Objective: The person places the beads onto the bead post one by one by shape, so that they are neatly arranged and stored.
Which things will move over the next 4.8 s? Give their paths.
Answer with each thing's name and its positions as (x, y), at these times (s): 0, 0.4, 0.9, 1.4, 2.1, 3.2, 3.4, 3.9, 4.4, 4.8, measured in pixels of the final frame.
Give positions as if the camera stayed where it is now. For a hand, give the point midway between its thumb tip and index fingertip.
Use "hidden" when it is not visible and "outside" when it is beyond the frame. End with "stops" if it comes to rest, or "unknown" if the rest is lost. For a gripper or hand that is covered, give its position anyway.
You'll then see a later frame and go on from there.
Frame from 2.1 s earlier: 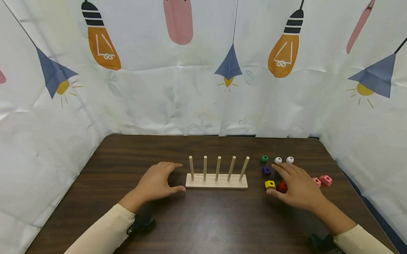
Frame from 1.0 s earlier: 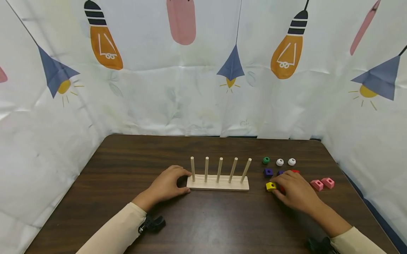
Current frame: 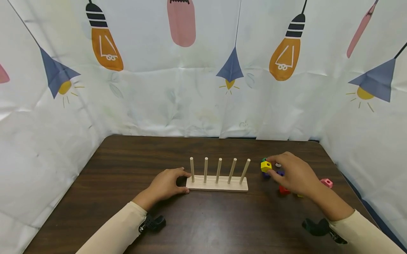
yellow block bead: (266, 167) (264, 160) (260, 156) (256, 153) (245, 152) (228, 155) (224, 154) (217, 154) (209, 155) (204, 155)
right hand: (263, 170) (260, 162) (257, 159) (253, 155) (242, 154) (224, 156) (221, 157) (213, 156) (205, 157) (200, 157)

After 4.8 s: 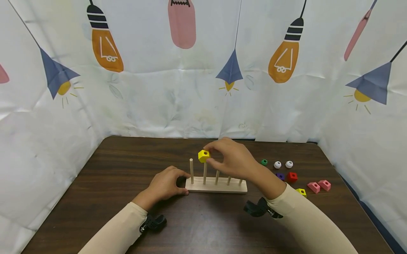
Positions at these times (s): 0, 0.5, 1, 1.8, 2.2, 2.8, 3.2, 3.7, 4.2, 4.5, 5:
yellow block bead: (203, 156) (197, 156) (193, 157) (190, 159) (190, 160) (191, 163) (192, 165) (192, 172) (193, 179) stops
right hand: (200, 158) (193, 158) (189, 159) (184, 161) (185, 162) (185, 165) (188, 161) (191, 165) (191, 171) (191, 172) (195, 180)

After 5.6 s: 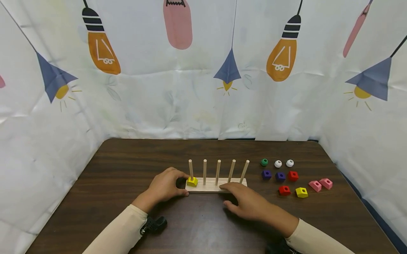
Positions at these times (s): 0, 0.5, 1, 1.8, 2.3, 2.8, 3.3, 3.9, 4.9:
red block bead: (284, 190) (284, 190) (284, 190) (282, 189) (276, 181) (271, 171) (264, 164) (255, 157) (238, 156)
right hand: (216, 197) (250, 192) (275, 191) (279, 193) (273, 185) (268, 174) (261, 166) (252, 160) (233, 158)

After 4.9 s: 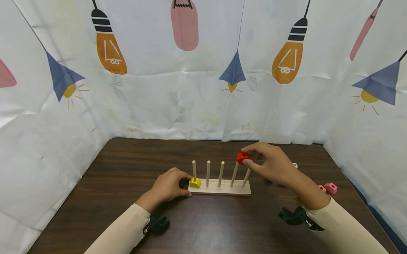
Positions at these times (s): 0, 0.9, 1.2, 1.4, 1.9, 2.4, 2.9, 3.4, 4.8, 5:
red block bead: (243, 157) (228, 158) (224, 158) (221, 157) (214, 157) (208, 157) (200, 157) (194, 158) (195, 168) (195, 170)
right hand: (238, 160) (222, 160) (218, 160) (215, 160) (208, 160) (201, 158) (192, 158) (188, 160) (189, 161) (193, 161)

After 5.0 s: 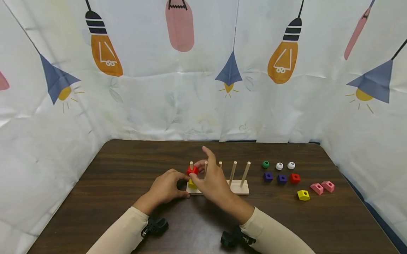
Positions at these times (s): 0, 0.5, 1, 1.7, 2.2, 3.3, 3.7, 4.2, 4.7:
red block bead: (192, 171) (193, 178) stops
yellow block bead: (303, 195) (303, 195) (303, 195) (303, 195) (303, 195) (303, 195) (302, 194) (290, 193) (276, 184)
right hand: (190, 162) (191, 169) (192, 172) (208, 189) (236, 191) (289, 191) (294, 196) (285, 197) (272, 187)

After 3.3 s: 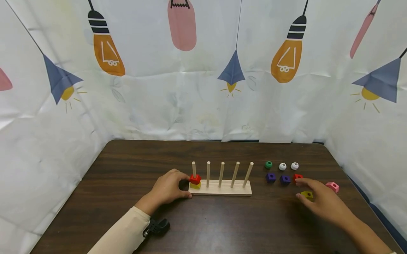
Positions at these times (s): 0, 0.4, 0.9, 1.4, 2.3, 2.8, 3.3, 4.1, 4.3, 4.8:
yellow block bead: (307, 195) (306, 195) (294, 194) (280, 185) (269, 166) (259, 161) (249, 160) (236, 160) (232, 160) (224, 159)
right hand: (292, 192) (298, 197) (288, 197) (275, 188) (264, 168) (255, 164) (244, 162) (229, 163) (226, 163) (218, 161)

